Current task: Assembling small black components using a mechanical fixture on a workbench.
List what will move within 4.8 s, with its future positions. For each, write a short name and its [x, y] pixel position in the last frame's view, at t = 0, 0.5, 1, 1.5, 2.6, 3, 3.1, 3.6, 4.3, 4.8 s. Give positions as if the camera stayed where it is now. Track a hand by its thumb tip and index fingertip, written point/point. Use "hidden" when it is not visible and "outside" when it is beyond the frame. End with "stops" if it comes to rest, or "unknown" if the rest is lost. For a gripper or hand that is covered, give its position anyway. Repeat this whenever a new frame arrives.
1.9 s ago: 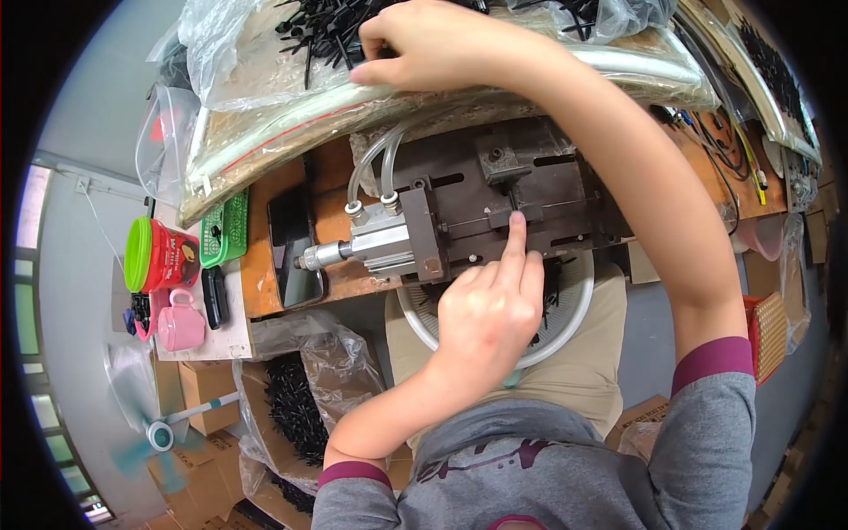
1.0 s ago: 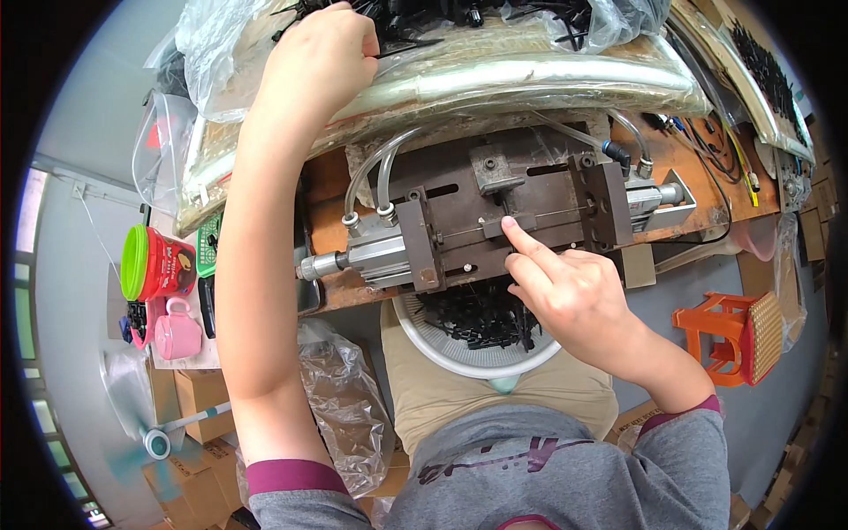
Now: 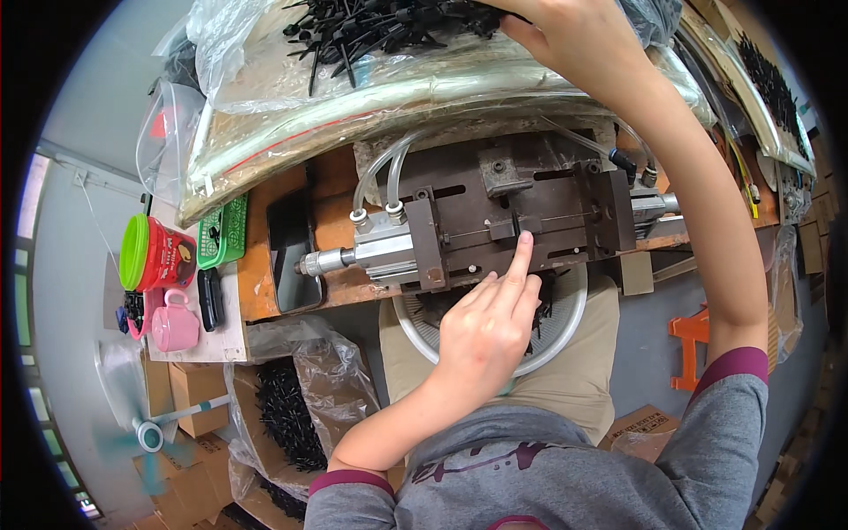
black plastic stem with cap: [515, 220] [513, 207] [523, 246] hidden hidden hidden hidden hidden hidden hidden
black plastic stem with cap: hidden hidden [648, 35] [651, 19] [601, 218] [513, 214] [511, 214] hidden hidden hidden
black plastic stem with cap: hidden hidden hidden [510, 193] [521, 247] hidden hidden hidden hidden hidden
black plastic stem with cap: hidden hidden hidden hidden [557, 69] [492, 31] [469, 20] [504, 222] hidden hidden
black plastic stem with cap: hidden hidden hidden hidden hidden hidden hidden hidden [557, 188] [517, 220]
black plastic stem with cap: hidden hidden hidden hidden hidden hidden hidden hidden [578, 149] [614, 144]
left hand: [531, 304]/[528, 284] [525, 292]/[520, 273] [517, 179]/[470, 106] [506, 249]/[502, 202] [519, 63]/[531, 50] [543, 14]/[540, 16] [511, 29]/[510, 25] [522, 304]/[521, 281] [542, 271]/[540, 228] [524, 301]/[528, 277]
right hand: [511, 18]/outside outside outside outside [592, 233]/[585, 185] [535, 292]/[539, 282] [533, 291]/[540, 284] [523, 34]/[505, 19] [554, 167]/[554, 187] [645, 145]/[580, 137]

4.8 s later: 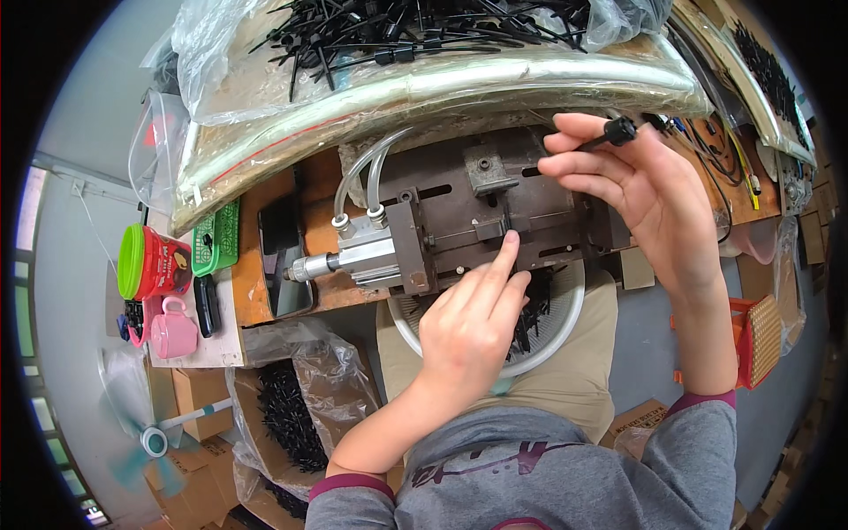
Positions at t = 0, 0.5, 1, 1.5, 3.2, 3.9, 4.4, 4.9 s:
black plastic stem with cap: [506, 219] [498, 213] [506, 242] hidden hidden hidden hidden hidden
black plastic stem with cap: [603, 136] [581, 203] [535, 210] [505, 210] hidden hidden hidden hidden
black plastic stem with cap: hidden hidden hidden [454, 17] [498, 226] [505, 243] hidden hidden
black plastic stem with cap: hidden hidden hidden hidden [571, 224] [528, 275] [500, 216] [505, 235]
black plastic stem with cap: hidden hidden hidden hidden [586, 201] [556, 194] [576, 222] [535, 238]
black plastic stem with cap: hidden hidden hidden hidden [604, 233] [586, 298] [601, 270] [560, 309]
left hand: [516, 301]/[519, 278] [514, 293]/[513, 268] [438, 81]/[432, 61] [437, 66]/[424, 61] [511, 305]/[515, 277] [534, 328]/[535, 285] [518, 291]/[514, 266] [529, 310]/[538, 275]
right hand: [635, 136]/[566, 130] [592, 249]/[586, 202] [552, 292]/[549, 268] [525, 281]/[523, 254] [572, 204]/[553, 156] [572, 268]/[547, 215] [582, 246]/[572, 202] [561, 289]/[545, 243]

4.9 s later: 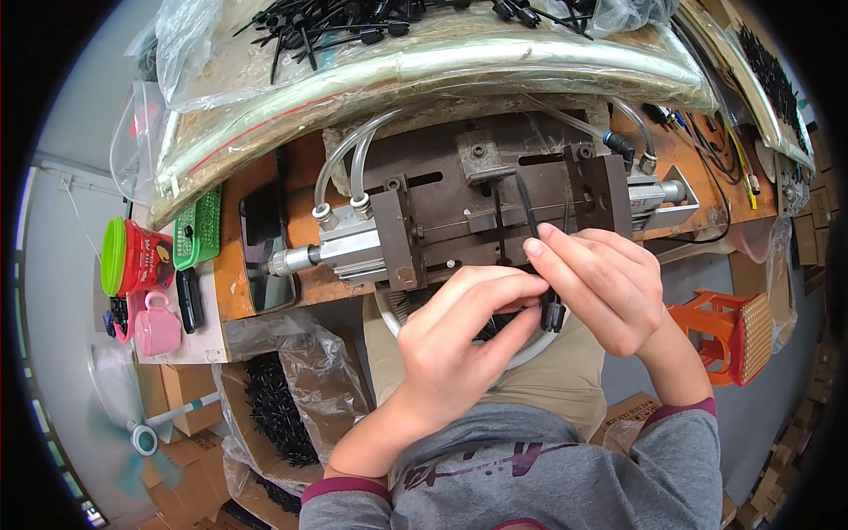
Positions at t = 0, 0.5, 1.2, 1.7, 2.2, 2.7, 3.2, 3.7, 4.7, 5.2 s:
black plastic stem with cap: [533, 232] [497, 208] hidden hidden hidden hidden hidden hidden hidden hidden
black plastic stem with cap: [558, 309] [595, 244] [494, 202] hidden hidden hidden hidden hidden hidden hidden
black plastic stem with cap: hidden hidden hidden [480, 176] [492, 201] hidden hidden hidden hidden hidden
black plastic stem with cap: hidden hidden hidden hidden outside [488, 196] [497, 235] [496, 206] [495, 203] hidden
black plastic stem with cap: hidden hidden hidden hidden hidden [513, 181] [603, 182] [606, 187] [568, 95] [497, 214]
left hand: [524, 308]/[535, 272] [505, 293]/[507, 263] [406, 36]/[368, 35] [492, 277]/[493, 244] [508, 288]/[503, 264] [518, 244]/[523, 198] [506, 305]/[516, 272] [510, 294]/[510, 260] [511, 292]/[508, 260] [448, 32]/[435, 26]
right hand: [559, 287]/[544, 237] [564, 282]/[581, 201] [526, 288]/[526, 280] [532, 49]/[543, 18] [525, 4]/outside [525, 211]/[507, 219] [593, 188]/[571, 217] [594, 202]/[577, 223] [561, 129]/[545, 67] [517, 296]/[517, 279]

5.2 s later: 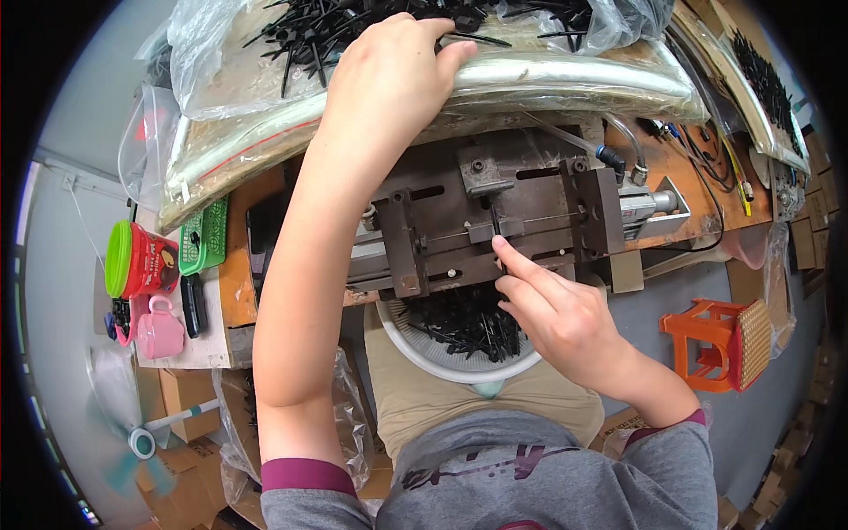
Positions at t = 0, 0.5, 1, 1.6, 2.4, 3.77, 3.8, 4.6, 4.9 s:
black plastic stem with cap: [496, 225] [497, 243] hidden hidden hidden hidden hidden hidden hidden
black plastic stem with cap: [464, 36] [442, 157] [493, 216] hidden hidden hidden hidden hidden hidden
black plastic stem with cap: hidden hidden [514, 35] [500, 229] hidden hidden hidden hidden hidden
black plastic stem with cap: hidden hidden hidden hidden hidden [492, 223] [495, 249] hidden hidden
black plastic stem with cap: hidden hidden hidden hidden hidden [474, 84] [472, 92] [493, 214] hidden
black plastic stem with cap: hidden hidden hidden hidden hidden hidden hidden [513, 40] [460, 207]
left hand: [451, 52]/[438, 46] [459, 222]/[451, 179] [501, 300]/[503, 276] [438, 28]/[438, 23] [504, 314]/[503, 284] [496, 107]/[484, 81] [494, 141]/[489, 107] [526, 295]/[512, 238] [481, 267]/[466, 208]
right hand: [515, 304]/[515, 288] [508, 178]/[516, 149] [499, 49]/[499, 27] [518, 312]/[530, 294] [470, 15]/outside [514, 245]/[523, 220] [520, 200]/[528, 174] [521, 77]/[504, 40] [515, 197]/[489, 147]

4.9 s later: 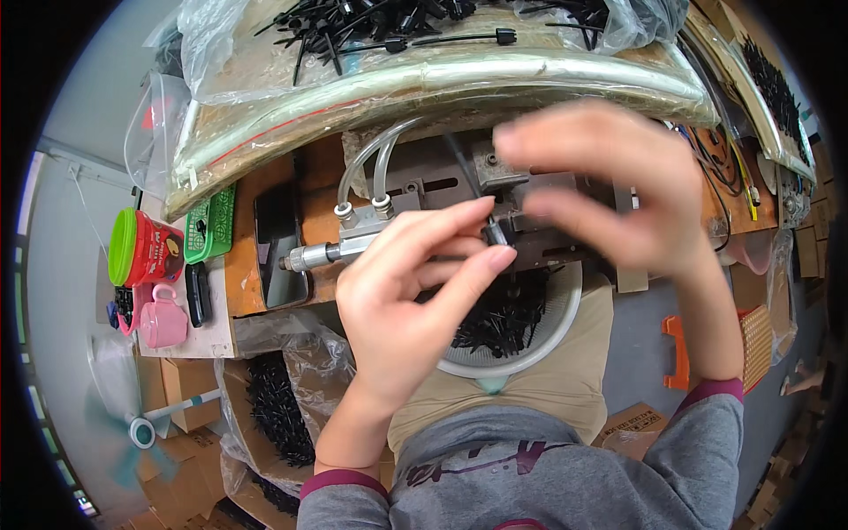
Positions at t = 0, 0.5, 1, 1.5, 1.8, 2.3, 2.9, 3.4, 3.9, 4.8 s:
black plastic stem with cap: [480, 199] [512, 213] hidden hidden hidden hidden hidden hidden hidden hidden
black plastic stem with cap: [484, 36] [509, 47] [540, 215] [514, 208] [517, 233] hidden hidden hidden hidden hidden
black plastic stem with cap: hidden hidden hidden hidden hidden hidden hidden outside [561, 23] [550, 251]
left hand: [499, 260]/[485, 200] [526, 294]/[519, 268] [463, 120]/[445, 89] [378, 29]/[368, 22] [379, 23]/[376, 8] [362, 56]/[359, 24] [390, 45]/[378, 3] [454, 49]/[420, 5] [525, 286]/[511, 248] [528, 312]/[528, 235]
right hand: [536, 191]/[513, 140] [532, 74]/[513, 46] [550, 289]/[558, 267] [533, 287]/[535, 275] [472, 57]/[484, 39] [360, 32]/outside [473, 12]/outside outside [530, 26]/[546, 7] [592, 208]/[575, 193]

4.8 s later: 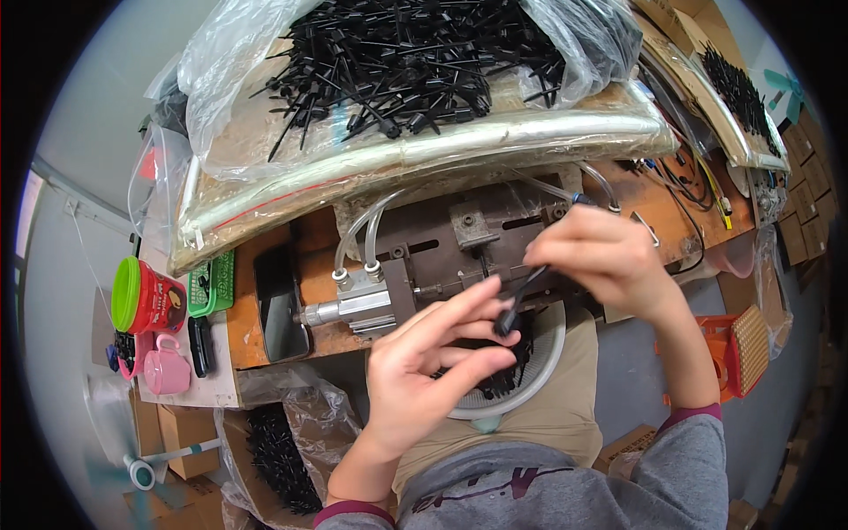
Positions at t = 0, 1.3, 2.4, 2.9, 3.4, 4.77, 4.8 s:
black plastic stem with cap: hidden hidden hidden [542, 95] [496, 271] hidden hidden
black plastic stem with cap: hidden hidden hidden hidden [485, 285] [488, 260] [488, 261]
left hand: [504, 352]/[497, 287] [486, 244]/[473, 211] [496, 346]/[501, 320] [501, 340]/[499, 312] [508, 333]/[496, 292] [500, 336]/[498, 317] [501, 336]/[498, 318]
right hand: [555, 254]/[538, 244] [535, 323]/[546, 300] [420, 80]/[411, 63] [539, 117]/[525, 80] [521, 338]/[513, 297] [453, 91]/[444, 79] [457, 87]/[447, 72]

